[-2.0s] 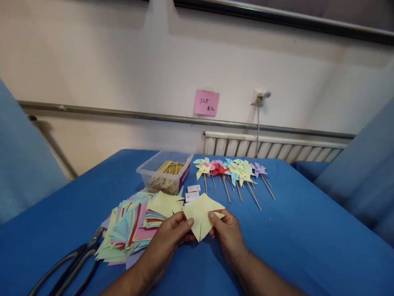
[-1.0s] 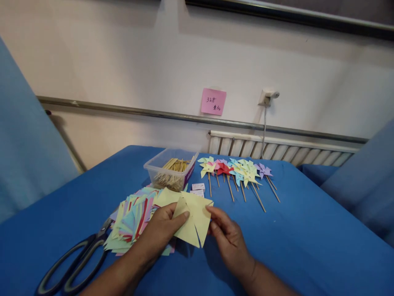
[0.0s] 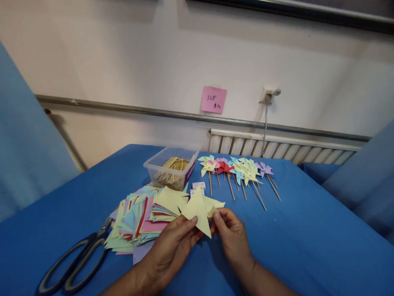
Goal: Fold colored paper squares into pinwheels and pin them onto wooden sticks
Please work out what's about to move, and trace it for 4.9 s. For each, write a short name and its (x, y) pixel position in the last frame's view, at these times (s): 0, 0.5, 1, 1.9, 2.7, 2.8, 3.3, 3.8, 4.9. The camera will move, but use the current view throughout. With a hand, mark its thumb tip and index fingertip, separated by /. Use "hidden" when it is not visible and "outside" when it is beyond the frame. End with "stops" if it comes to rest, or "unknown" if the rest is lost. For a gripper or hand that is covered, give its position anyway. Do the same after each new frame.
yellow paper pinwheel square: (201, 212) (199, 213) (200, 216) (199, 219) (202, 224) (204, 229) (208, 223) (207, 223) (200, 220)
left hand: (197, 216)/(205, 208) (196, 211)/(205, 214) (200, 215)/(208, 216) (205, 222)/(206, 221) (202, 223)/(204, 214) (203, 228)/(205, 216) (207, 228)/(207, 218) (208, 225)/(211, 218) (203, 223)/(205, 213)
right hand: (214, 214)/(210, 217) (205, 225)/(206, 231) (204, 223)/(207, 230) (203, 226)/(206, 233) (212, 219)/(217, 205) (210, 224)/(213, 207) (211, 221)/(215, 211) (211, 222)/(213, 213) (207, 227)/(209, 233)

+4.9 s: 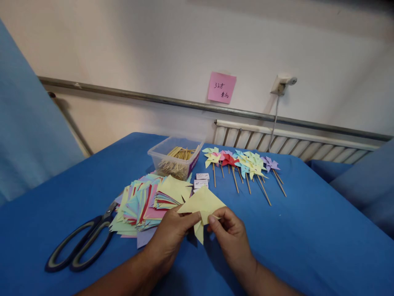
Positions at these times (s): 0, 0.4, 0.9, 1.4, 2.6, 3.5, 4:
yellow paper pinwheel square: (203, 210) (204, 209) (204, 209) (206, 211) (205, 212) (214, 216) (213, 215)
left hand: (206, 213)/(209, 203) (205, 211)/(207, 199) (206, 212)/(208, 202) (208, 217)/(208, 212) (207, 214)/(208, 207) (212, 219)/(211, 213) (212, 218)/(215, 209)
right hand: (210, 217)/(212, 223) (211, 218)/(212, 223) (211, 217)/(213, 224) (211, 216)/(213, 223) (213, 215)/(215, 216) (216, 212)/(218, 203) (216, 212)/(219, 203)

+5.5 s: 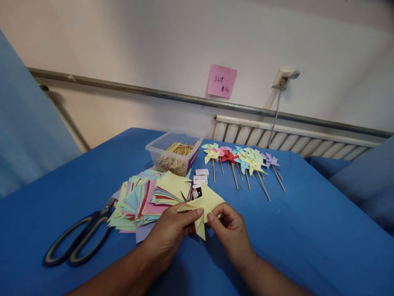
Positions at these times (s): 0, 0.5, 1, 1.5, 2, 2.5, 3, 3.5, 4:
yellow paper pinwheel square: (204, 208) (205, 208) (205, 209) (204, 209) (203, 209) (205, 231) (210, 213) (199, 205) (198, 208)
left hand: (204, 208)/(209, 205) (205, 210)/(209, 207) (206, 210)/(208, 211) (205, 210)/(205, 214) (203, 209)/(205, 208) (207, 228)/(200, 232) (211, 215)/(214, 208) (199, 202)/(201, 196) (197, 204)/(199, 200)
right hand: (210, 216)/(213, 223) (208, 217)/(212, 222) (208, 217)/(213, 223) (207, 217)/(212, 223) (212, 212)/(216, 205) (204, 224)/(206, 209) (215, 206)/(220, 201) (221, 207)/(223, 195) (206, 227)/(203, 226)

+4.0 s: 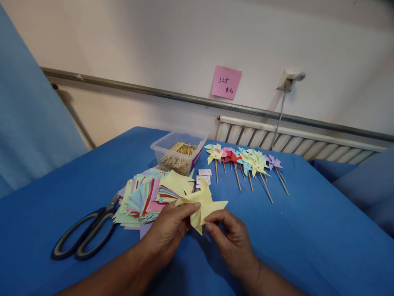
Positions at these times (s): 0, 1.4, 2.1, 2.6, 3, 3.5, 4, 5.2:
yellow paper pinwheel square: (202, 206) (208, 209) (207, 210) (207, 211) (206, 210) (209, 217) (210, 214) (192, 193)
left hand: (201, 203)/(203, 199) (214, 215)/(214, 212) (214, 215)/(211, 215) (212, 213)/(209, 217) (207, 208)/(210, 202) (213, 218)/(209, 215) (214, 214)/(211, 215) (190, 191)/(190, 198)
right hand: (209, 226)/(207, 225) (212, 213)/(217, 221) (212, 213)/(216, 222) (211, 215)/(216, 224) (213, 214)/(216, 210) (211, 215)/(214, 206) (211, 213)/(215, 204) (205, 193)/(202, 193)

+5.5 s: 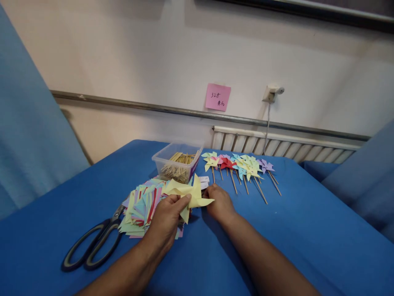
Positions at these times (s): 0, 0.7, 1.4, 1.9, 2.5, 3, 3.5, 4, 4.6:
yellow paper pinwheel square: (193, 197) (204, 207) (211, 214) stops
small metal pin: hidden hidden hidden hidden hidden (227, 206) (218, 218) (214, 218) (214, 219)
left hand: (193, 195)/(192, 200) (204, 205)/(199, 214) (212, 212)/(209, 215) (212, 212)/(210, 214) (212, 214)/(209, 216) (213, 213)/(211, 215) (212, 213)/(208, 218) (215, 214)/(209, 222) (216, 217)/(211, 221)
right hand: (207, 197)/(205, 199) (224, 205)/(226, 210) (228, 202)/(228, 207) (225, 207)/(226, 204) (229, 200)/(231, 203) (227, 205)/(227, 207) (222, 221)/(220, 222) (220, 222)/(216, 223) (219, 223)/(214, 224)

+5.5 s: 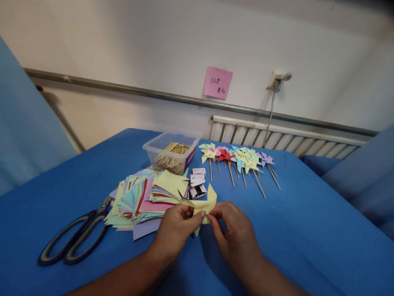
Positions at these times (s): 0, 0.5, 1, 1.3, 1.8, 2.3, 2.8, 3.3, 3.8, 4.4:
left hand: (207, 213)/(200, 218) (206, 212)/(200, 217) (206, 213)/(202, 214) (202, 211)/(202, 214) (203, 212)/(202, 214) (205, 211)/(204, 216) (204, 211)/(202, 217) (205, 212)/(205, 217) (206, 214)/(210, 212) (206, 209)/(207, 207)
right hand: (214, 218)/(210, 220) (216, 218)/(209, 217) (216, 220)/(209, 217) (214, 222)/(207, 222) (218, 220)/(212, 218) (214, 217)/(209, 218) (215, 217)/(209, 217) (215, 216)/(209, 216) (216, 212)/(213, 215) (209, 209)/(213, 196)

